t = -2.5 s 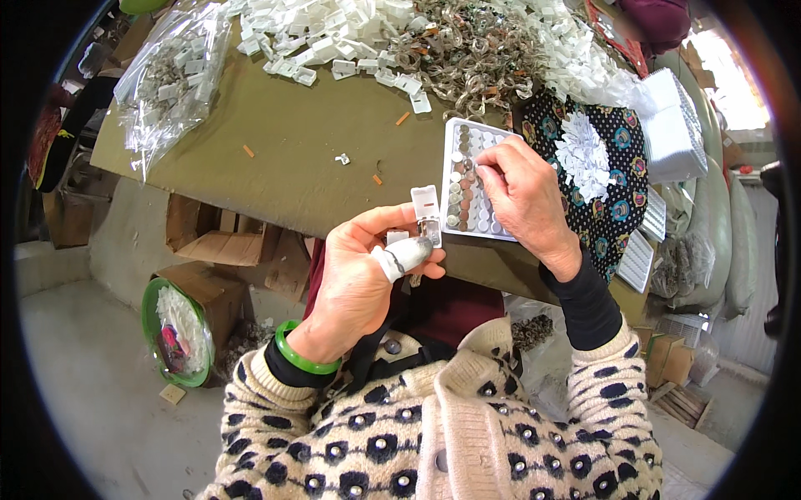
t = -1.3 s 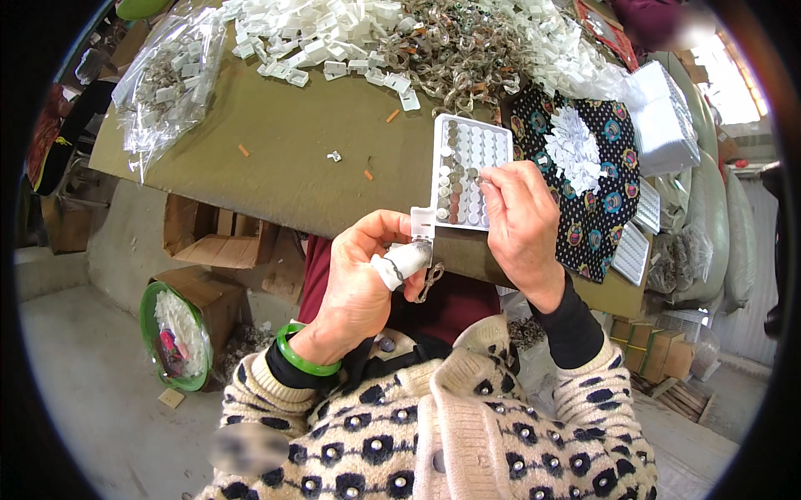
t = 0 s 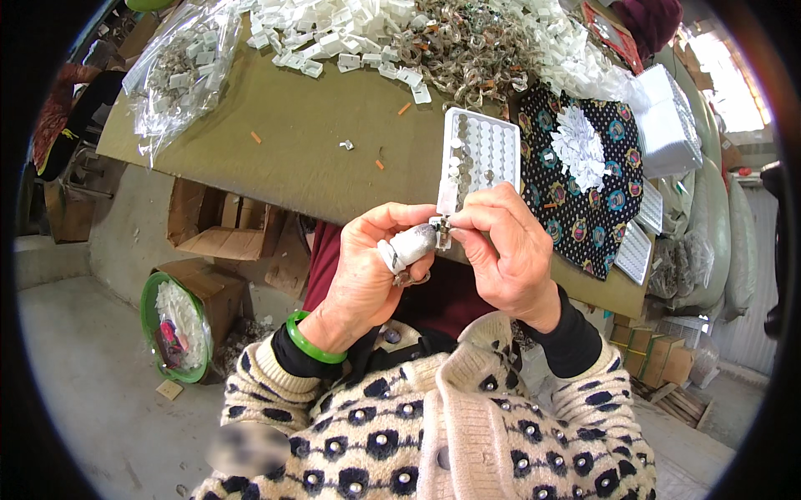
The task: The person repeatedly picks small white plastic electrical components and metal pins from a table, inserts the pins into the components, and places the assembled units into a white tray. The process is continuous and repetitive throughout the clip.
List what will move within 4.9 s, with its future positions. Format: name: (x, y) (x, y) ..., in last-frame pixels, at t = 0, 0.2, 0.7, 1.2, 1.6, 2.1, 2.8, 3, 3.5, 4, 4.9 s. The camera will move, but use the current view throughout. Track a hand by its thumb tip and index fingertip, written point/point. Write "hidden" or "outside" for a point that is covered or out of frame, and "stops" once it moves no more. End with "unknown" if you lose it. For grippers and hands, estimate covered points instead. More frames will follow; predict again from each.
white hinged plastic battery case: (444, 221) (445, 225) (446, 223) (452, 235) (450, 235) (425, 241) (451, 243) (452, 239) (452, 248) (450, 247) (438, 208)
coiled silver light wire: hidden hidden hidden (426, 284) (422, 288) (406, 281) hidden hidden hidden hidden hidden
small silver button batteries: (446, 227) (446, 233) (445, 241) (451, 244) (449, 244) hidden hidden hidden hidden hidden hidden
small plastic pull tab: hidden hidden hidden hidden hidden hidden (557, 167) (551, 191) (461, 242) (455, 240) hidden
left hand: (420, 231)/(430, 207) (423, 235)/(432, 213) (430, 243)/(434, 223) (430, 243)/(436, 228) (425, 241)/(428, 223) (418, 234)/(420, 228) (432, 243)/(447, 218) (427, 235)/(449, 212) (424, 241)/(446, 220) (428, 237)/(449, 223) (417, 193)/(437, 187)
right hand: (455, 227)/(461, 218) (454, 235)/(461, 227) (449, 230)/(446, 189) (465, 220)/(462, 204) (445, 248)/(446, 221) (431, 264)/(435, 222) (561, 171)/(564, 165) (557, 191)/(555, 186) (468, 242)/(475, 237) (463, 243)/(467, 238) (482, 100)/(476, 81)

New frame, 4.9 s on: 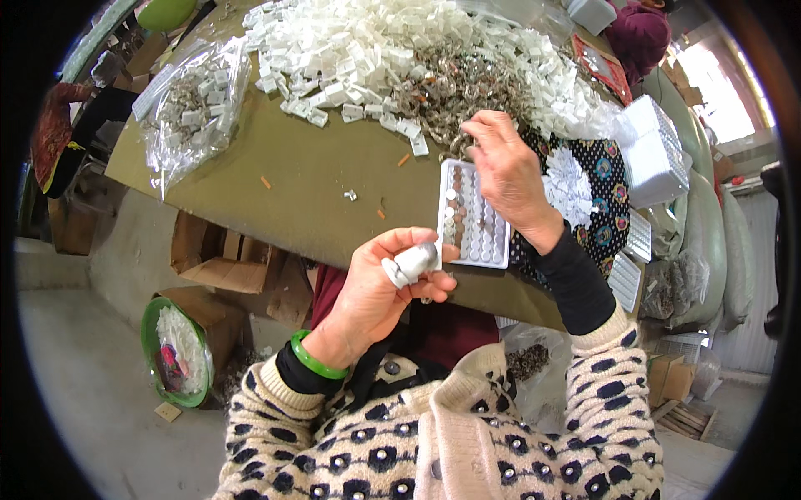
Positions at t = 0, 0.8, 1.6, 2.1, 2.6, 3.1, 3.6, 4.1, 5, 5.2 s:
white hinged plastic battery case: (434, 255) hidden hidden (394, 259) (401, 284) (408, 309) (404, 309) hidden hidden hidden
coiled silver light wire: hidden (475, 131) (488, 165) (471, 213) (452, 262) (478, 282) (474, 289) (459, 274) (462, 242) (458, 248)
left hand: (415, 242)/(434, 235) (409, 242)/(413, 235) (430, 230)/(434, 196) (428, 251)/(432, 230) (423, 254)/(427, 244) (419, 268)/(438, 272) (412, 264)/(429, 272) (381, 136)/(385, 134) (427, 252)/(442, 230) (411, 244)/(428, 228)
right hand: (475, 150)/(469, 133) (495, 120)/(505, 120) (501, 177)/(505, 177) (457, 247)/(451, 232) (454, 253)/(452, 238) (452, 276)/(453, 272) (453, 285)/(457, 279) (465, 273)/(460, 263) (466, 233)/(460, 222) (466, 238)/(459, 228)

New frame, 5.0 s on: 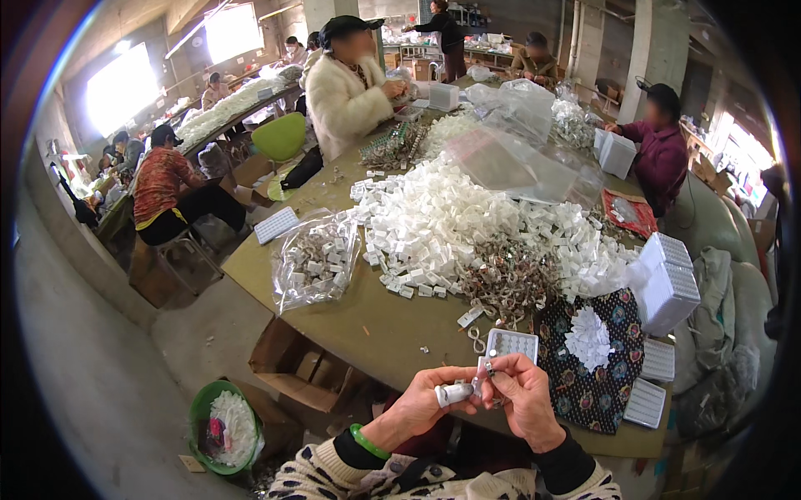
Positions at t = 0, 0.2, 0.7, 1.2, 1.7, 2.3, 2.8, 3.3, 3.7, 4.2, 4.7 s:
white hinged plastic battery case: (481, 379) (473, 376) (480, 377) (475, 375) (476, 378) (475, 375) (468, 377) (461, 373) (460, 377) (453, 373) (477, 404)
coiled silver light wire: (492, 379) (490, 383) (489, 388) (494, 389) (498, 421) (501, 411) (503, 403) (492, 406) (494, 405) (486, 403) (476, 417)
left hand: (470, 386)/(482, 374) (460, 381)/(474, 372) (464, 388)/(473, 372) (463, 388)/(469, 374) (470, 398)/(470, 380) (472, 391)/(469, 377) (457, 383)/(464, 376) (457, 384)/(457, 369) (458, 388)/(453, 369) (447, 382)/(455, 368) (470, 416)/(470, 400)
right hand: (494, 373)/(491, 366) (495, 377)/(491, 370) (495, 384)/(496, 380) (499, 385)/(499, 382) (491, 392)/(491, 391) (488, 403)/(485, 392) (487, 391)/(489, 388) (479, 394)/(483, 392) (478, 395)/(483, 399) (476, 397)/(471, 395) (477, 411)/(472, 401)

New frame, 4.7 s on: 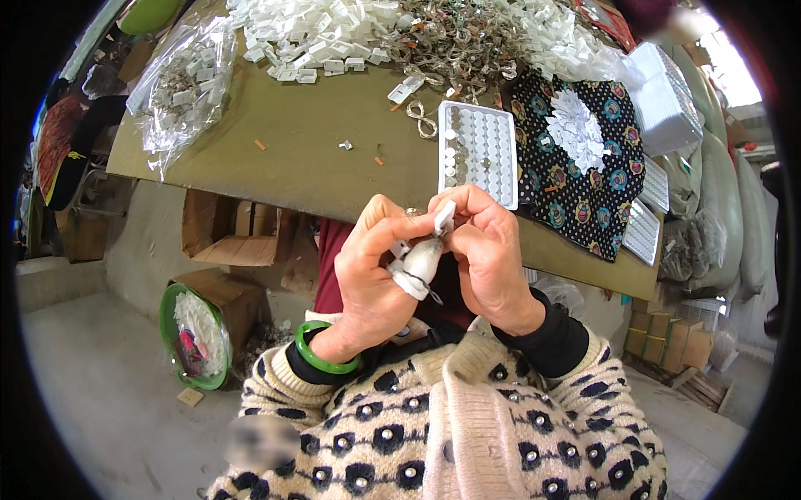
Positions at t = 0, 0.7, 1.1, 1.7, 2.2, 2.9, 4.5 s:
white hinged plastic battery case: hidden hidden hidden (381, 199) (388, 200) (404, 212) hidden
white hinged plastic battery case: (443, 221) (423, 219) (409, 210) (414, 178) (420, 174) (440, 187) (436, 189)
coiled silver light wire: (446, 244) (430, 279) (428, 261) (423, 228) hidden hidden (439, 263)
small silver button batteries: hidden hidden (483, 143) (477, 131) (488, 142) (452, 195) (442, 202)
left hand: (435, 242)/(432, 217) (417, 233)/(422, 220) (412, 218)/(408, 210) (397, 198)/(406, 174) (416, 202)/(415, 168) (437, 214)/(434, 181) (414, 205)/(427, 183)
right hand: (444, 233)/(434, 216) (488, 171)/(492, 160) (491, 151)/(485, 144) (490, 135)/(482, 127) (497, 145)/(493, 136) (461, 203)/(458, 185) (452, 198)/(456, 184)

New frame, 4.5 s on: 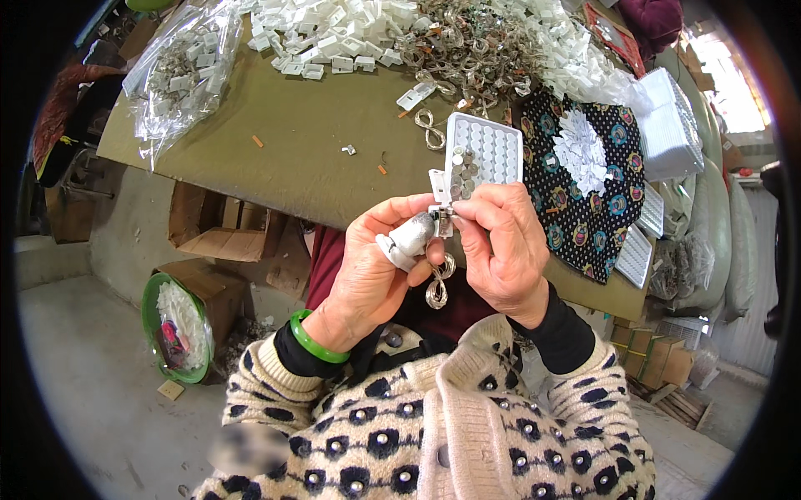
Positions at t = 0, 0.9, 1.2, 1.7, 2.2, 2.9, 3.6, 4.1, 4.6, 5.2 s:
white hinged plastic battery case: (442, 206) (449, 238) (449, 246) (456, 233) (459, 241) (439, 237) (458, 243) (458, 251) stops
coiled silver light wire: (439, 282) (439, 303) (432, 303) (437, 301) (448, 300) (443, 296) (451, 291) (455, 288) (455, 291) (451, 295)
small silver button batteries: (448, 220) hidden hidden (453, 246) hidden hidden hidden hidden hidden hidden
small plastic pull tab: hidden hidden hidden hidden hidden hidden (556, 149) (473, 239) (460, 241) (461, 247)
left hand: (419, 221)/(433, 199) (439, 267)/(443, 241) (437, 274)/(446, 246) (426, 233)/(444, 226) (432, 242)/(437, 229) (414, 231)/(420, 217) (427, 237)/(450, 218) (428, 242)/(454, 225) (436, 242)/(457, 227) (439, 244)/(455, 237)
right hand: (458, 216)/(465, 204) (456, 251)/(447, 216) (453, 253)/(441, 218) (473, 215)/(464, 195) (461, 254)/(462, 229) (465, 255)/(463, 222) (558, 157)/(558, 154) (489, 240)/(485, 235) (473, 247)/(473, 240) (472, 251)/(477, 248)

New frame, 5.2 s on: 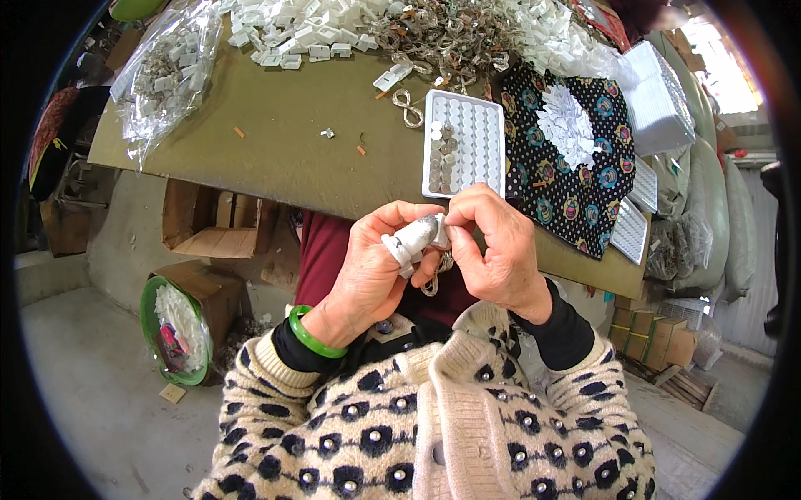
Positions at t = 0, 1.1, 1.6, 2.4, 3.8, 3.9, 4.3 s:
figure-eight silver light wire: (408, 107) (408, 107) (408, 107) (411, 116) (445, 209) (447, 207) (426, 201)
left hand: (421, 220)/(438, 213) (259, 121)/(274, 98) (328, 169)/(333, 146) (387, 124)/(406, 101) (435, 218)/(435, 199) (420, 205)/(419, 179) (412, 200)/(412, 184)
right hand: (457, 226)/(460, 222) (509, 127)/(458, 139) (531, 138)/(468, 138) (511, 157)/(479, 154) (451, 172)/(430, 161) (460, 172)/(445, 163) (444, 202)/(445, 189)

